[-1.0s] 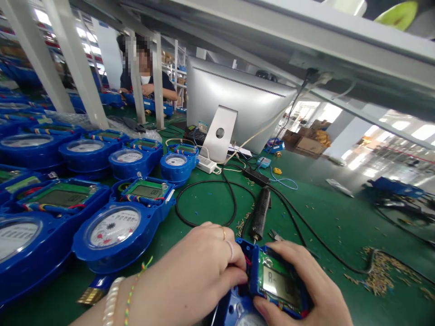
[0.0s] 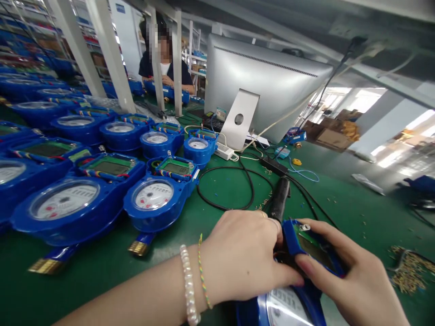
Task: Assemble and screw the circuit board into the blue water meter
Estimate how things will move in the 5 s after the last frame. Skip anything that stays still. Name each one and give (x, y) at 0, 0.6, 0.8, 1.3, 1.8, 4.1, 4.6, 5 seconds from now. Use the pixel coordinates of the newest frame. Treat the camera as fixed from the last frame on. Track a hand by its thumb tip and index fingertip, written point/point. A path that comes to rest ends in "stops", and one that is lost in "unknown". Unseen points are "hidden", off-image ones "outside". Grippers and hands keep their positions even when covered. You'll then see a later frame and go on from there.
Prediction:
blue water meter: (282, 297) (278, 299) (273, 292) (274, 280) (273, 284) (260, 266) (259, 267) (268, 275)
green circuit board with LCD in blue tray: (313, 248) (306, 252) (302, 254) (305, 256) (304, 256) hidden hidden (295, 249)
left hand: (310, 281)/(280, 258) (274, 240)/(266, 247) (270, 240)/(265, 248) (281, 265)/(278, 258) (281, 265)/(273, 261) (270, 232)/(268, 235) (267, 229)/(269, 235) (277, 240)/(279, 223)
right hand: (300, 249)/(300, 227) (290, 253)/(295, 228) (285, 256)/(293, 231) stops

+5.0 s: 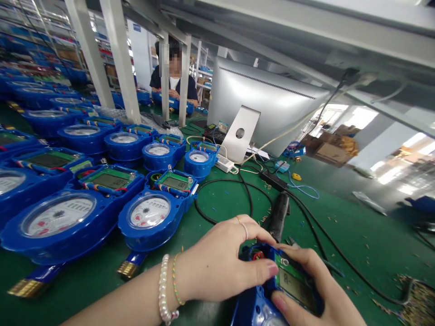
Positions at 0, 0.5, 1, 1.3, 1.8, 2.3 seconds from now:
blue water meter: (265, 310) (278, 323) (278, 322) (276, 320) (277, 322) (281, 325)
left hand: (275, 269)/(278, 248) (284, 293)/(287, 255) (281, 289)/(278, 254) (278, 283)/(279, 250) (279, 291)/(280, 252) (272, 289)/(272, 249)

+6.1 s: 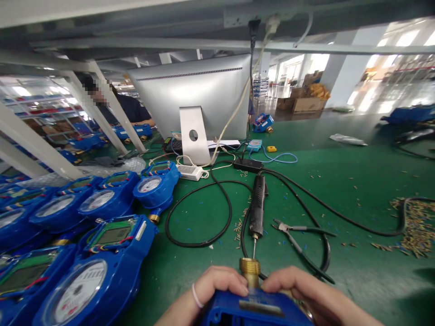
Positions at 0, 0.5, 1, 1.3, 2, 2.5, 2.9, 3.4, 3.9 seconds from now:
blue water meter: hidden hidden (258, 325) outside outside outside outside outside outside
green circuit board with LCD in blue tray: hidden hidden hidden outside (261, 310) (269, 308) (271, 304) (264, 304) (261, 307)

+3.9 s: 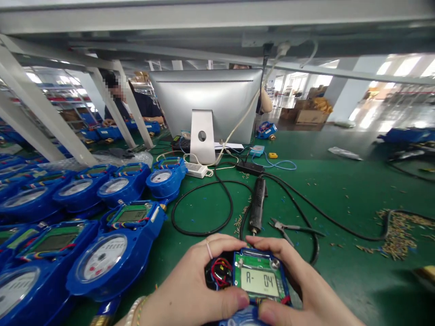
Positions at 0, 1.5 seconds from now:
blue water meter: (246, 310) (245, 281)
left hand: (247, 302)/(248, 248) (255, 316)/(254, 250)
right hand: (259, 302)/(251, 248) (257, 192)/(262, 190)

